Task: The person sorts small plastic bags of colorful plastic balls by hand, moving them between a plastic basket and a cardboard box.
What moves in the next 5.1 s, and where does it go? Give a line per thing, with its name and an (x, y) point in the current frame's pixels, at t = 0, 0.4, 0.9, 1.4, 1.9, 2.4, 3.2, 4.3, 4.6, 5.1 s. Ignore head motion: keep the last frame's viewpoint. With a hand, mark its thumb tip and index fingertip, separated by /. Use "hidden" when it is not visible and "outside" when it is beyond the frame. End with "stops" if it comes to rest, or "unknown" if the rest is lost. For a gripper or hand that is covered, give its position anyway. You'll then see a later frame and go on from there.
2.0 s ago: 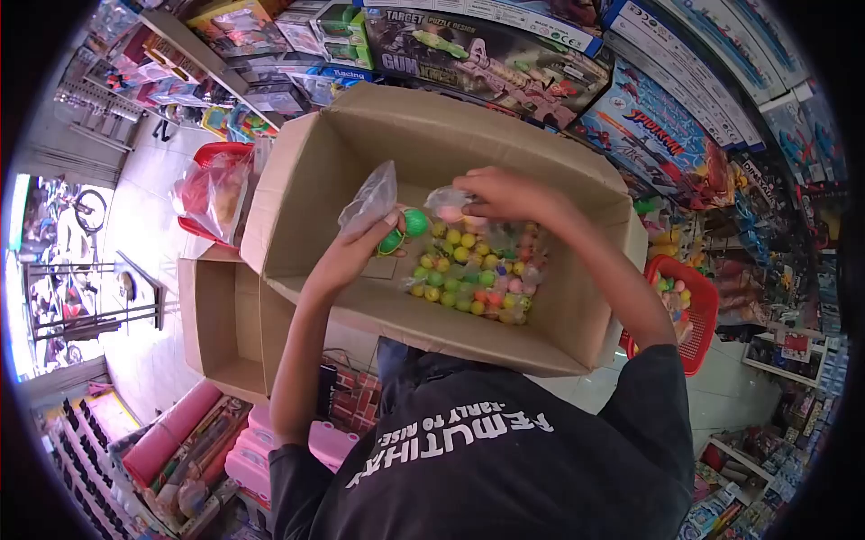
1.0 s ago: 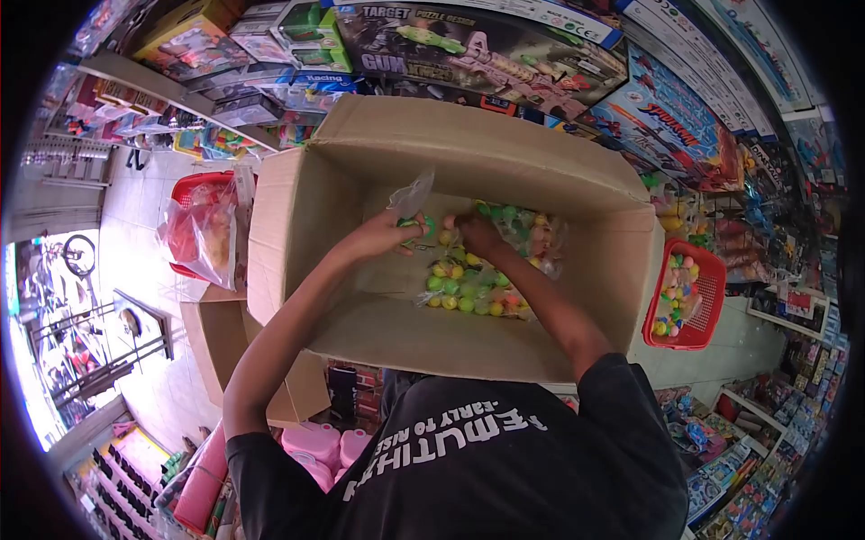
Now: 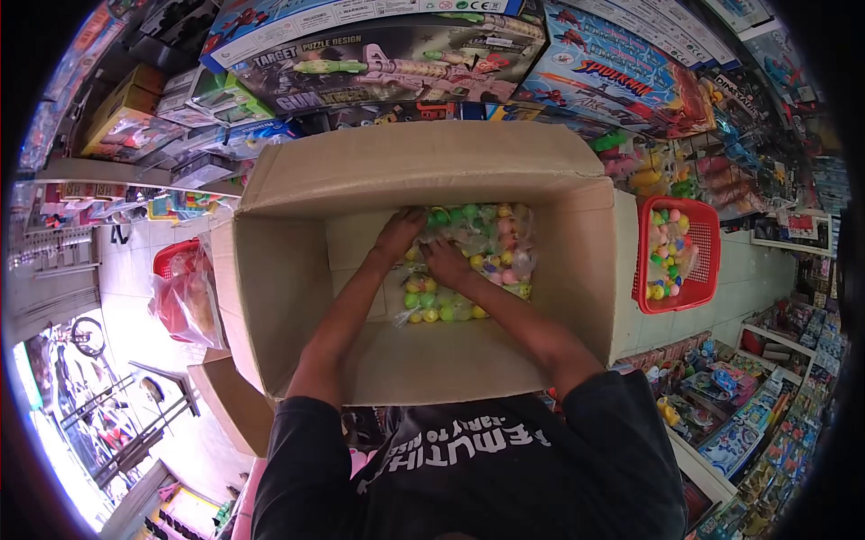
left hand: (409, 231)/(424, 217) (407, 240)/(424, 216) (410, 243)/(427, 215) (388, 252)/(405, 217) (341, 448)/(351, 431) (398, 374)/(396, 374) (492, 345)/(489, 342) (691, 305)/(690, 296) (681, 265)/(678, 256) (668, 257)/(666, 248)
right hand: (434, 264)/(425, 245) (433, 269)/(421, 242) (435, 265)/(420, 239) (456, 271)/(440, 249) (477, 435)/(466, 418) (466, 358)/(465, 354) (553, 369)/(549, 369) (681, 325)/(674, 323) (699, 276)/(695, 271) (671, 252)/(678, 242)

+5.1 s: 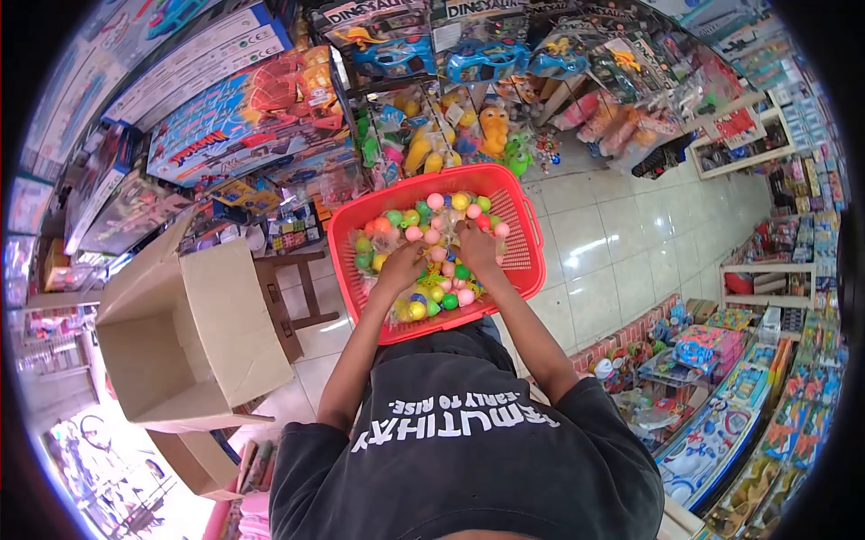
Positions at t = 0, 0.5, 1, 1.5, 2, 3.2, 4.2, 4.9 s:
clear bag of yellow balls: hidden hidden hidden (440, 252) (439, 258) (416, 249) (445, 316) (394, 433)
left hand: (426, 260)/(425, 248) (430, 256)/(426, 245) (445, 259)/(442, 250) (452, 257)/(448, 240) (438, 258)/(439, 241) (407, 241)/(413, 237) (428, 280)/(436, 269) (353, 402)/(373, 383)
right hand: (456, 247)/(463, 231) (464, 235)/(472, 226) (484, 231)/(488, 220) (464, 249)/(465, 239) (452, 228)/(448, 216) (467, 214)/(471, 208) (453, 317)/(445, 297) (398, 423)/(380, 429)

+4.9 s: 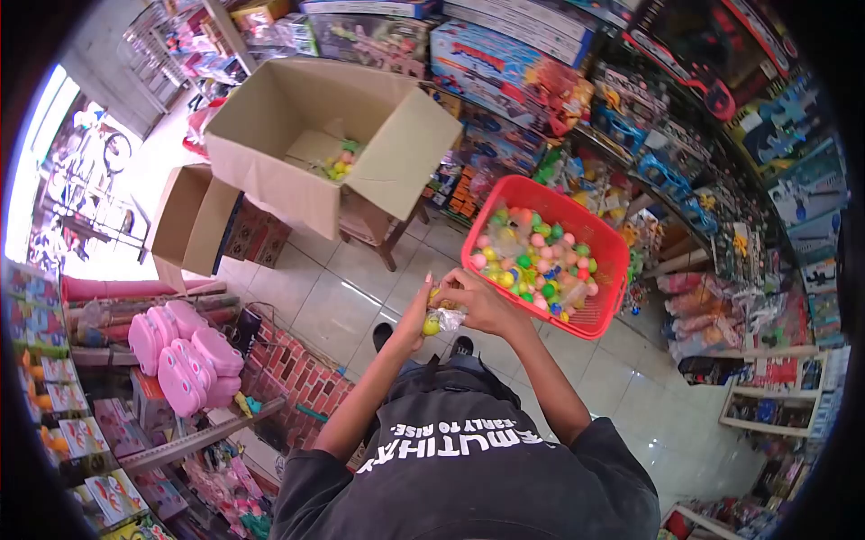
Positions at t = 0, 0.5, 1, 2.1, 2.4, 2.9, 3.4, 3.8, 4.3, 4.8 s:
clear bag of yellow balls: (438, 321) (307, 295) (244, 221) (293, 141) (286, 171) (289, 192) stops
clear bag of yellow and blue balls: hidden hidden (241, 237) (260, 112) (267, 123) (268, 128) (267, 128) (268, 129) (272, 122) (290, 157)
left hand: (428, 277)/(449, 283) (307, 263)/(330, 276) (234, 229)/(241, 230) (256, 112)/(262, 105) (260, 124)/(268, 115) (262, 127)/(269, 120) (262, 128)/(269, 121) (261, 128)/(268, 116) (262, 124)/(276, 105) (273, 155)/(289, 147)
right hand: (450, 317)/(438, 304) (322, 293)/(313, 275) (258, 221)/(261, 213) (299, 147)/(304, 142) (286, 175)/(292, 170) (290, 198)/(297, 195) (295, 198)/(302, 195) (279, 127)/(277, 122) (282, 122)/(281, 117) (296, 158)/(298, 155)

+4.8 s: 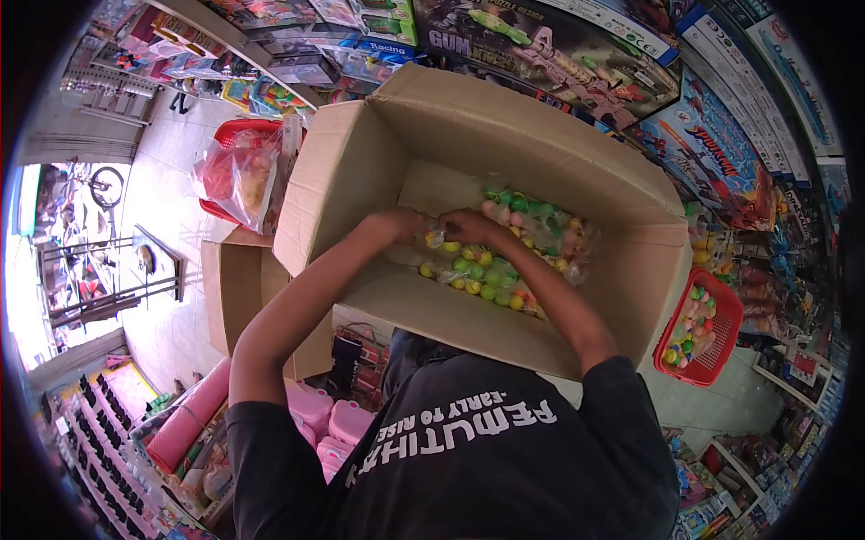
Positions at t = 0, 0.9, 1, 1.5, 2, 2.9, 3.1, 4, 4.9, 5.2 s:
clear bag of yellow and blue balls: (432, 236) (438, 259) (437, 259) (442, 260) (467, 272) (467, 272) hidden hidden hidden hidden
left hand: (410, 245)/(425, 220) (419, 261)/(428, 253) (420, 263)/(429, 252) (413, 265)/(426, 248) (440, 294)/(453, 269) (419, 344)/(420, 337) (424, 347)/(426, 340) (590, 372)/(590, 365) (691, 336)/(694, 330) (689, 338)/(693, 332)
right hand: (445, 240)/(445, 231) (449, 266)/(443, 247) (450, 267)/(445, 249) (457, 256)/(452, 243) (485, 288)/(483, 272) (504, 356)/(503, 356) (527, 371)/(525, 370) (597, 402)/(592, 399) (677, 359)/(677, 345) (673, 357)/(673, 340)

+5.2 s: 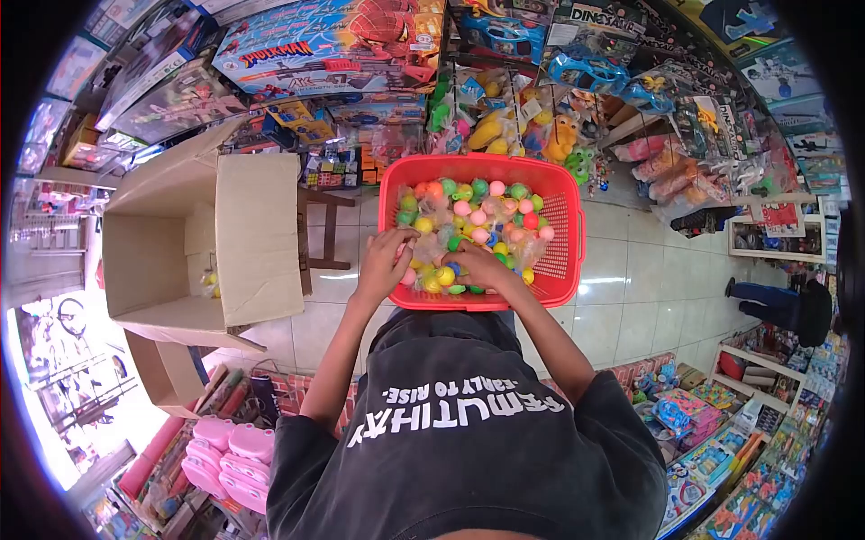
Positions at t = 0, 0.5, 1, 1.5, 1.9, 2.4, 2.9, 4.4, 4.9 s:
clear bag of yellow and blue balls: (445, 274) (468, 238) (458, 231) (434, 218) (416, 219) (364, 234) (367, 235) (418, 285) (365, 376)
clear bag of green balls: (407, 212) (407, 212) (407, 212) (407, 212) (407, 212) (407, 212) (406, 210) (452, 299) (396, 389)
left hand: (409, 249)/(415, 238) (451, 258)/(451, 244) (445, 241)/(454, 228) (436, 216)/(428, 184) (424, 244)/(414, 208) (368, 236)/(364, 232) (364, 233)/(360, 226) (432, 291)/(423, 263) (383, 383)/(365, 353)
right hand: (459, 283)/(444, 262) (473, 241)/(464, 233) (469, 243)/(476, 207) (443, 216)/(446, 199) (408, 227)/(404, 202) (401, 209)/(403, 208) (409, 232)/(395, 220) (461, 294)/(462, 287) (419, 388)/(405, 366)

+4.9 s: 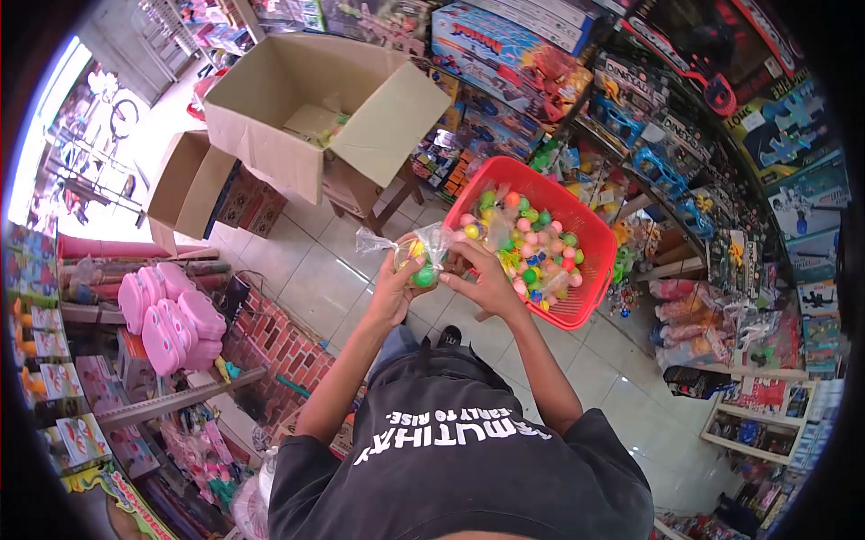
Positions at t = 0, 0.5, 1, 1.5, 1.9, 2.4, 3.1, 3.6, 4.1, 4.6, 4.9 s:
clear bag of yellow and blue balls: (406, 250) (284, 224) (221, 198) (207, 99) (263, 60) (281, 84) (285, 88) (296, 92) (305, 94) (322, 108) (320, 112)
clear bag of green balls: (427, 269) (289, 236) (233, 172) (260, 80) (294, 88) (299, 135) (295, 139) (295, 131) (295, 131) (295, 131) hidden
left hand: (420, 258)/(416, 238) (288, 226)/(298, 215) (216, 193)/(231, 185) (202, 93)/(215, 87) (261, 60)/(271, 59) (278, 81)/(285, 84) (284, 85)/(288, 88) (294, 93)/(297, 96) (303, 94)/(314, 95) (303, 138)/(313, 135) (303, 153)/(313, 150)
right hand: (447, 279)/(448, 254) (300, 241)/(305, 223) (249, 178)/(259, 165) (273, 77)/(282, 71) (302, 90)/(307, 85) (301, 137)/(306, 132) (299, 146)/(303, 140) (298, 86)/(303, 84) (303, 97)/(306, 90) (321, 108)/(325, 108) (318, 112)/(325, 112)

